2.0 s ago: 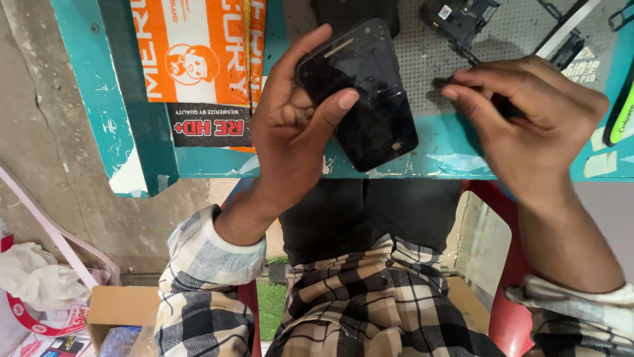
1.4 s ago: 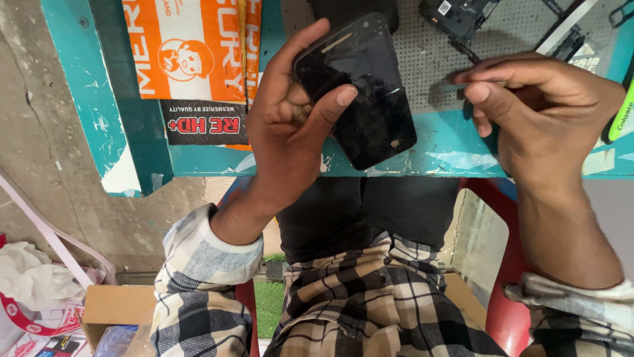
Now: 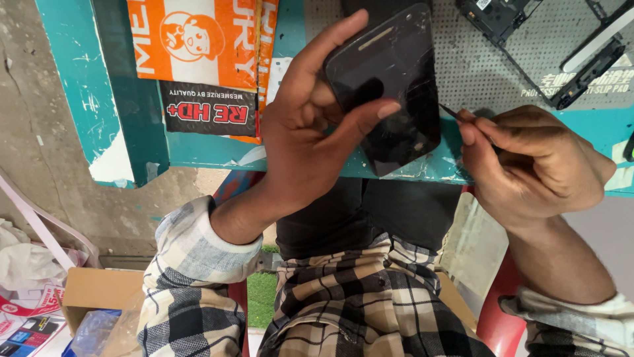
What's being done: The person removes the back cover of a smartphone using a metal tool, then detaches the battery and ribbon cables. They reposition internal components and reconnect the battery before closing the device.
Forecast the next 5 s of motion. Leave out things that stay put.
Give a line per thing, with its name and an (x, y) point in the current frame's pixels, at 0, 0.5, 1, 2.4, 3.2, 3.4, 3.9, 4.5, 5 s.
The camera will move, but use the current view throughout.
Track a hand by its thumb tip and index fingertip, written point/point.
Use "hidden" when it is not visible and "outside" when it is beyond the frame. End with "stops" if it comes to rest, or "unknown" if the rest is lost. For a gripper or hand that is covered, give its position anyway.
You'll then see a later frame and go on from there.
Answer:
black smartphone with cracked screen: (387, 89) (380, 84) (375, 83) (383, 80) (396, 85) (397, 87) (399, 88) (392, 67) (387, 67)
small scalpel blade: (456, 115) (438, 114) (427, 118) (448, 97) (477, 90) (475, 92) (464, 89) (441, 59) (436, 44)
left hand: (387, 106)/(343, 30) (377, 107)/(357, 21) (369, 113)/(356, 34) (381, 96)/(371, 23) (391, 97)/(388, 29) (390, 100)/(387, 30) (389, 97)/(387, 36) (386, 83)/(383, 22) (376, 85)/(373, 23)
right hand: (465, 118)/(489, 126) (437, 123)/(464, 140) (417, 130)/(439, 132) (468, 93)/(483, 107) (496, 89)/(520, 100) (492, 95)/(517, 103) (476, 98)/(504, 114) (440, 67)/(464, 91) (433, 57)/(461, 85)

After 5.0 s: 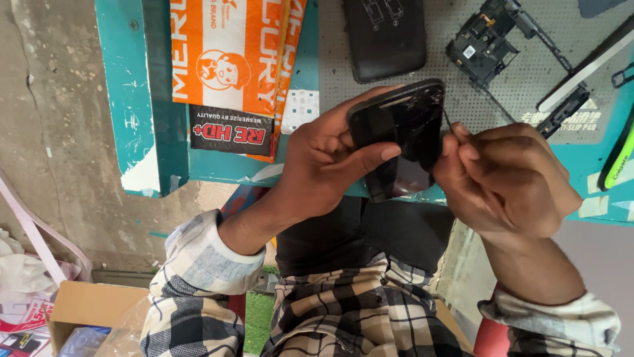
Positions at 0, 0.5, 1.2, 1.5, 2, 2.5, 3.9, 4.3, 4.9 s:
black smartphone with cracked screen: (399, 137) (398, 137) (374, 127) (351, 151) (373, 170) (376, 174) (378, 176) (378, 179) (374, 187)
small scalpel blade: (449, 122) (449, 126) (481, 132) hidden hidden hidden hidden hidden hidden
long metal tweezers: (590, 67) (590, 67) (590, 67) (590, 67) (590, 67) (603, 73) (464, 231) (449, 228) (452, 239)
left hand: (388, 152)/(388, 96) (393, 150)/(393, 92) (320, 62)/(372, 45) (327, 56)/(372, 42) (298, 82)/(379, 75) (315, 85)/(390, 96) (334, 93)/(406, 111) (336, 97)/(406, 114) (339, 109)/(408, 134)
right hand: (445, 133)/(473, 162) (453, 132)/(481, 169) (483, 134)/(492, 139) outside outside (582, 66)/(578, 46) (437, 187)/(445, 183) (427, 187)/(428, 182) (414, 192)/(421, 194)

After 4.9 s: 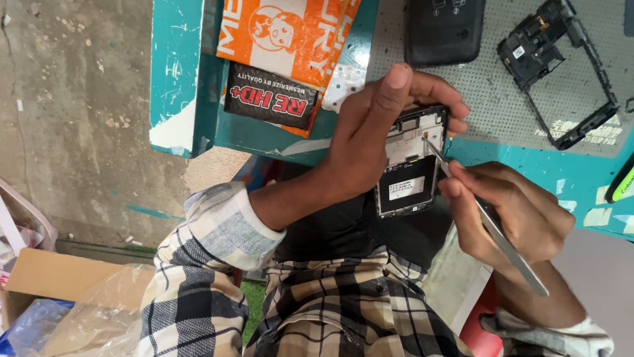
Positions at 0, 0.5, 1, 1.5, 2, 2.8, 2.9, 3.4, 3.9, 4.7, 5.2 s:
black smartphone with cracked screen: (409, 162) (408, 166) (474, 135) (467, 136) (471, 130) (471, 131) (472, 131) (476, 126) (472, 126) (463, 122) (466, 119)
long metal tweezers: (487, 220) (520, 220) (608, 167) (623, 135) (623, 139) outside outside outside (633, 91) outside outside
left hand: (391, 70)/(448, 112) (395, 74)/(439, 117) outside/(514, 61) (517, 8)/(499, 68) outside/(492, 56) (512, 7)/(504, 51) (516, 3)/(504, 53) outside/(507, 49) (511, 3)/(503, 49) (492, 5)/(484, 54) (492, 0)/(481, 54)
right hand: (446, 173)/(454, 174) (449, 165)/(466, 166) (599, 85)/(536, 111) (566, 62)/(529, 101) (554, 62)/(533, 99) outside/(590, 79) outside/(613, 102) outside outside/(601, 113) (632, 40)/(577, 107) (620, 41)/(567, 106)

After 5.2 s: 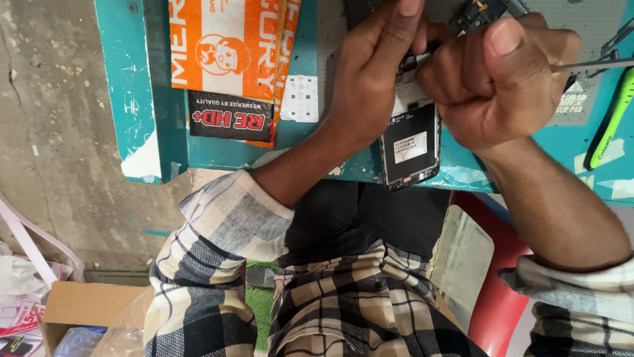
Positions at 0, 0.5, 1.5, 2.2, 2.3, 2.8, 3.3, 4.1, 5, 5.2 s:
black smartphone with cracked screen: (409, 121) (409, 122) (419, 119) (417, 119) (406, 116) (386, 77) (443, 64) (391, 60) (411, 65) (448, 55)
long metal tweezers: (551, 68) (561, 67) (594, 33) outside outside (494, 76) (594, 46) (549, 205) (500, 158) (561, 156)
left hand: (405, 7)/(417, 55) (408, 1)/(415, 54) outside/(409, 50) (399, 24)/(422, 51) (380, 16)/(407, 43) (286, 10)/(330, 21) (413, 128)/outside (310, 22)/outside (340, 27)/outside (362, 23)/outside
right hand: (514, 38)/(499, 99) (531, 34)/(511, 100) outside/(542, 67) outside outside (416, 90)/(432, 68) (482, 50)/(482, 73) (450, 130)/(465, 124) (420, 152)/(442, 144) (463, 138)/(463, 136)

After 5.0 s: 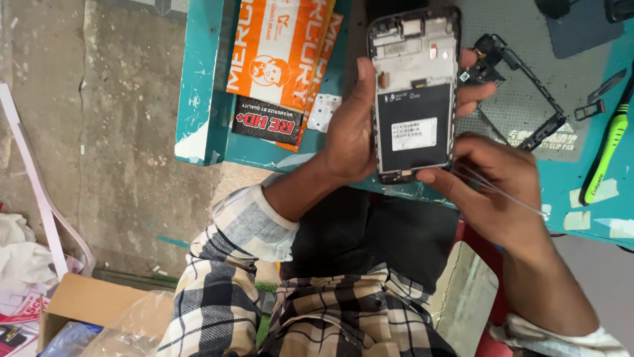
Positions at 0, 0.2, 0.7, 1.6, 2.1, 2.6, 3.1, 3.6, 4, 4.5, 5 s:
black smartphone with cracked screen: (414, 97) (443, 90) (503, 78) (490, 80) (462, 82) (456, 80) (400, 100) (403, 135) (433, 178) (457, 192) (468, 210)
long metal tweezers: (492, 186) (544, 186) (565, 225) (551, 230) (546, 219) (548, 202) (515, 175) (576, 181) (557, 230) (558, 231) (578, 207)
left hand: (356, 60)/(450, 46) (371, 55)/(418, 16) (419, 191)/(449, 160) (418, 181)/(416, 162) (427, 161)/(433, 143) (433, 172)/(437, 158) (319, 50)/(451, 50) (322, 93)/(465, 90) (366, 200)/(475, 139) (383, 244)/(483, 157) (404, 255)/(489, 174)
right hand: (421, 175)/(441, 170) (458, 164)/(459, 163) (476, 171)/(481, 163) (467, 170)/(469, 168) (463, 168)/(458, 161) (468, 164)/(460, 160) (439, 174)/(436, 163) (623, 201)/(601, 186) (541, 224)/(567, 216) (536, 218)/(560, 215) (535, 200)/(550, 188)

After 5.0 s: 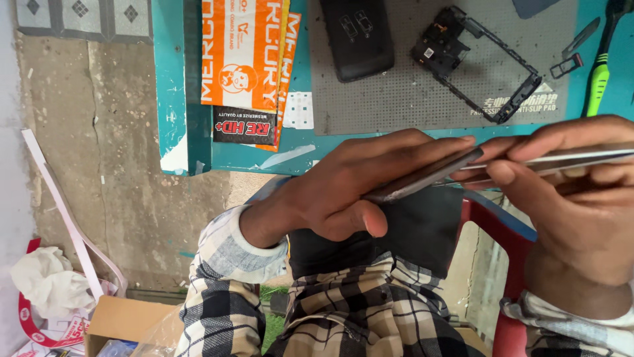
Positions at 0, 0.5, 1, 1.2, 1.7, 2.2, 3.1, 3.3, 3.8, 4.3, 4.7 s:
black smartphone with cracked screen: (424, 176) (427, 167) (416, 136) (410, 134) (388, 115) (378, 95) (369, 102) (371, 104) (374, 111) (378, 113) (383, 111)
long metal tweezers: (555, 161) (555, 125) (525, 108) (519, 103) (467, 91) (501, 83) (394, 135) (400, 138) (417, 124) (500, 86) (524, 88)
left hand: (357, 227)/(448, 138) (384, 224)/(440, 120) (379, 165)/(432, 111) (384, 137)/(422, 123) (363, 76)/(418, 102) (335, 54)/(410, 57) (330, 69)/(399, 69) (335, 73)/(397, 86) (343, 86)/(395, 90) (338, 84)/(405, 91) (345, 88)/(404, 75)
right hand: (511, 160)/(523, 146) (482, 140)/(491, 129) (463, 125)/(460, 116) (459, 119)/(455, 115) (446, 104)/(437, 100) (468, 95)/(457, 87) (389, 137)/(385, 96) (397, 136)/(393, 101) (392, 128)/(397, 98) (440, 124)/(445, 86) (472, 99)/(491, 59)

